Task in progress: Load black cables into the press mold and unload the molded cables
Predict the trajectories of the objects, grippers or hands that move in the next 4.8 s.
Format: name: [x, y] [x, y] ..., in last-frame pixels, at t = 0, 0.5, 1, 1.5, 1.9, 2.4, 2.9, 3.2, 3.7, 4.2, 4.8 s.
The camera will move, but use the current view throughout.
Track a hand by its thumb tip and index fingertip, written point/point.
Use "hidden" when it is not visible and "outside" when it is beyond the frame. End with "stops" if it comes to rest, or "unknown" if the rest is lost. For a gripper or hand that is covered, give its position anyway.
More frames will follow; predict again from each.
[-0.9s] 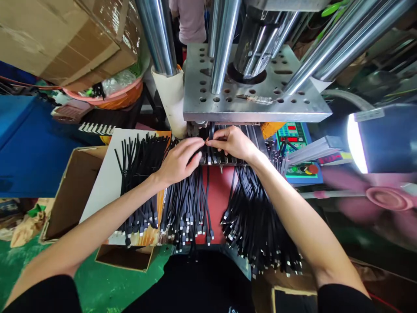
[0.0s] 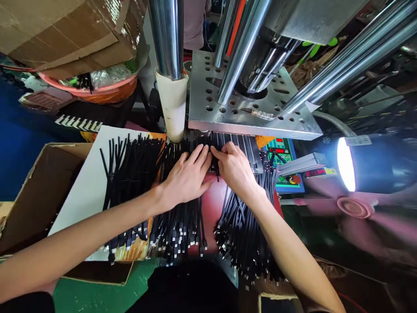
black flat cable: [214, 155] [210, 145] stops
black flat cable: hidden hidden [181, 267] [203, 255] [212, 279] [219, 282] [229, 250] [224, 245] [229, 224] [212, 149] [216, 149]
black flat cable: hidden hidden hidden [251, 271] [211, 301] [229, 271] [233, 264] [229, 249] [218, 238] [234, 157] [227, 147]
left hand: [212, 178]/[212, 155] [209, 139]/[211, 134] [176, 311]/[175, 276] [209, 261]/[202, 272] [226, 283]/[227, 274] [225, 307]/outside [237, 253]/[244, 260] [230, 253]/[244, 252] [243, 226]/[231, 231] [213, 137]/[214, 133] [217, 177]/[225, 163]
right hand: [221, 156]/[209, 147] [216, 128]/[211, 125] [173, 291]/[173, 312] [249, 285]/[234, 303] outside [232, 292]/[216, 270] [224, 264]/[215, 267] [218, 253]/[215, 259] [207, 239]/[214, 258] [230, 151]/[238, 160] [218, 137]/[224, 142]

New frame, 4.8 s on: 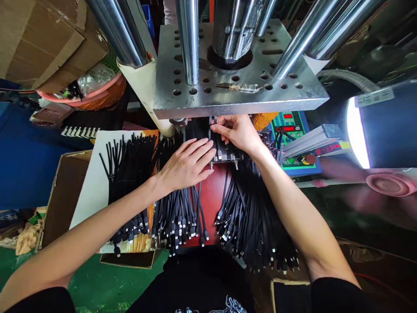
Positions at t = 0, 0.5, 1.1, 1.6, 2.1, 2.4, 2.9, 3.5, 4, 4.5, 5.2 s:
black flat cable: hidden hidden hidden [181, 245] [162, 281] [203, 260] [222, 258] [215, 232] [211, 240] [214, 240] [218, 165]
black flat cable: hidden hidden hidden hidden [249, 266] [211, 259] [240, 251] [228, 242] [246, 252] [246, 254] [226, 213]
left hand: [210, 168]/[216, 153] [218, 159]/[215, 136] [198, 185]/[204, 173] [182, 250]/[186, 247] [189, 302]/[201, 302] [224, 302]/outside [234, 301]/outside [223, 256]/[227, 241] [223, 248]/[227, 248] [233, 248]/[233, 244] [228, 142]/[223, 152]
right hand: [203, 126]/[212, 130] [228, 140]/[214, 134] [226, 194]/[219, 193] [189, 259]/[186, 260] [242, 296]/[234, 307] outside [220, 276]/[207, 273] [210, 256]/[202, 261] [229, 268]/[209, 262] [226, 268]/[216, 264] [223, 228]/[236, 242]

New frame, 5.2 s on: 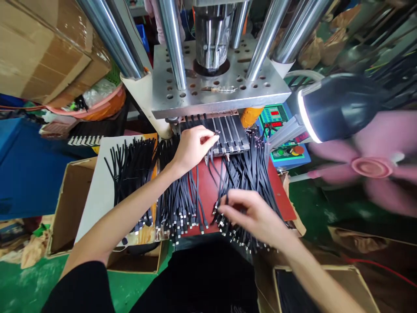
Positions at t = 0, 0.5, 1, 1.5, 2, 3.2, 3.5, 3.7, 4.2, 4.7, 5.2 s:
black flat cable: [211, 156] [217, 133] [219, 132] [217, 137] [215, 133] [215, 133] [215, 133] [215, 133] [215, 133] hidden hidden
black flat cable: [220, 196] [222, 130] [229, 130] [225, 137] [222, 132] [222, 132] [222, 132] [222, 132] [222, 132] hidden hidden
black flat cable: hidden hidden hidden hidden [200, 200] [228, 229] [226, 210] [226, 210] [224, 206] [222, 148] [230, 131]
black flat cable: hidden hidden hidden hidden hidden [233, 245] [234, 221] [229, 225] [228, 206] [233, 183] [239, 128]
left hand: [217, 134]/[214, 144] [217, 156]/[223, 147] [227, 162]/[226, 142] [221, 117]/[216, 115] [189, 270]/[199, 262] [235, 243]/[242, 255] [230, 240]/[231, 231] [232, 215]/[234, 220] [238, 217]/[232, 218] [222, 131]/[219, 138] [231, 155]/[238, 146]
right hand: [216, 206]/[229, 217] [214, 126]/[227, 128] [228, 126]/[223, 128] [223, 108]/[214, 107] [209, 233]/[204, 231] [226, 290]/[233, 294] [220, 231]/[219, 247] [222, 235]/[212, 242] [219, 218]/[219, 229] [227, 195]/[242, 207] [227, 124]/[236, 133]

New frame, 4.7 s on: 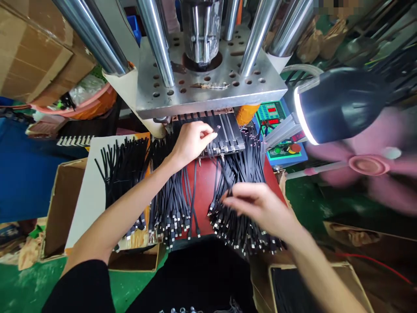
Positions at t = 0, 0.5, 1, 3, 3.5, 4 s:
black flat cable: [216, 150] [224, 131] [223, 130] hidden hidden hidden
black flat cable: [226, 187] [233, 128] [231, 124] hidden hidden hidden
left hand: [215, 132]/[212, 139] [225, 157]/[233, 147] [234, 162]/[235, 142] [182, 235]/[182, 245] [183, 232]/[185, 242] [121, 269]/[131, 259]
right hand: [219, 200]/[235, 213] [220, 125]/[230, 133] [226, 123]/[225, 118] unknown

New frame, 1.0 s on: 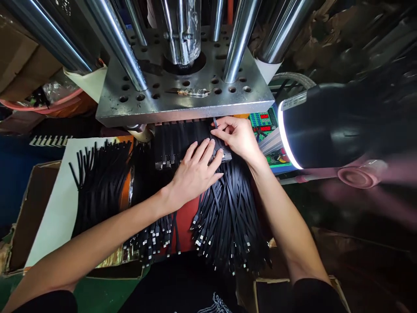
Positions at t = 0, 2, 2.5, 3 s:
left hand: [219, 174]/[221, 152] [163, 249]/[162, 260] [165, 245]/[166, 257] [76, 305]/[93, 288]

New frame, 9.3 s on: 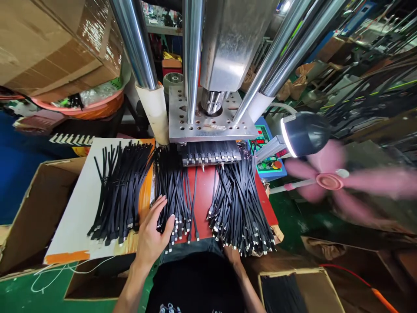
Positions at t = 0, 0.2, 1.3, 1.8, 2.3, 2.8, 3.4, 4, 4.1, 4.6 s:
bunch of molded black cables: [210, 153] [210, 153] [202, 145] [222, 239] [228, 277] [211, 289] [115, 191] [126, 187] stops
black plastic runner: hidden hidden hidden [246, 223] [414, 224] hidden hidden hidden hidden hidden
black flat cable: hidden hidden hidden hidden hidden hidden hidden [191, 201] [192, 198] [200, 236]
left hand: [170, 215]/[168, 199] [170, 215]/[168, 200] [168, 223]/[168, 208] [188, 303]/[225, 230] outside outside [78, 240]/[78, 215] [190, 287]/[196, 269] [188, 282]/[192, 262] [206, 240]/[205, 250]

